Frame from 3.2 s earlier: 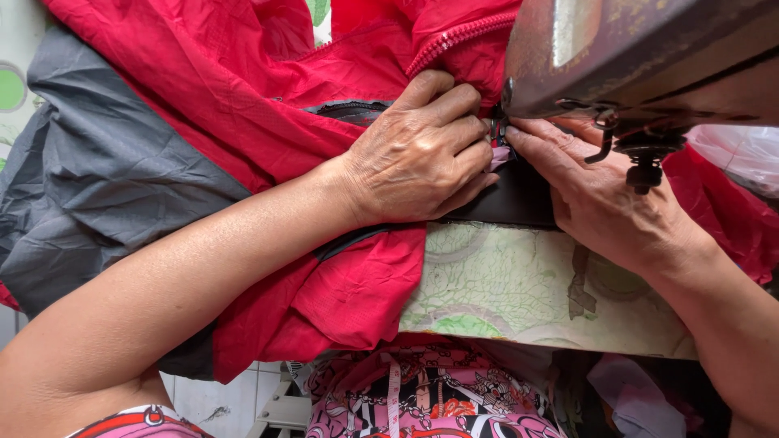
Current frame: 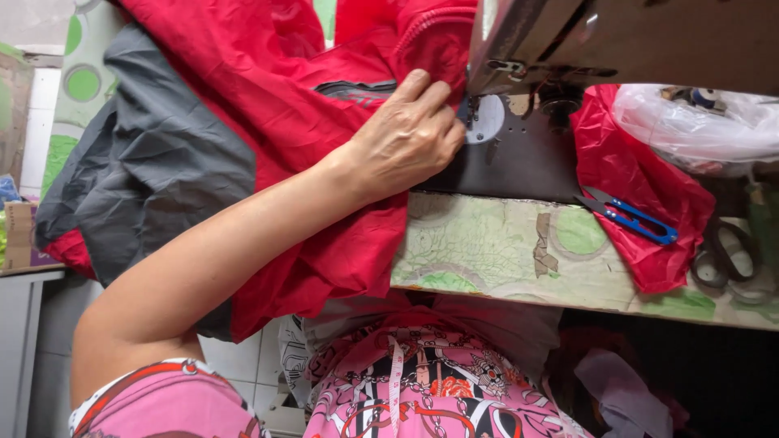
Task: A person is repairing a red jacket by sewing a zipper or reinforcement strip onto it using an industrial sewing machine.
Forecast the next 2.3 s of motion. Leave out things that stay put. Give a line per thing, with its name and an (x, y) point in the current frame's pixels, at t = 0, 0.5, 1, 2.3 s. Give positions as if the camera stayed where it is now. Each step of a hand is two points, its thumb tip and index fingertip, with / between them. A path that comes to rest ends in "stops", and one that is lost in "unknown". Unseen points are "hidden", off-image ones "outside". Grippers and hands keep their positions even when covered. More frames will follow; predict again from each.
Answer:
red and gray jacket: (292, 124) (213, 149) (178, 168) (166, 170)
blue thread snips: (631, 215) (631, 215) (619, 230) (402, 178)
left hand: (451, 113)/(438, 131) (369, 165)/(343, 172) (303, 142)/(311, 135) (327, 131)/(330, 107)

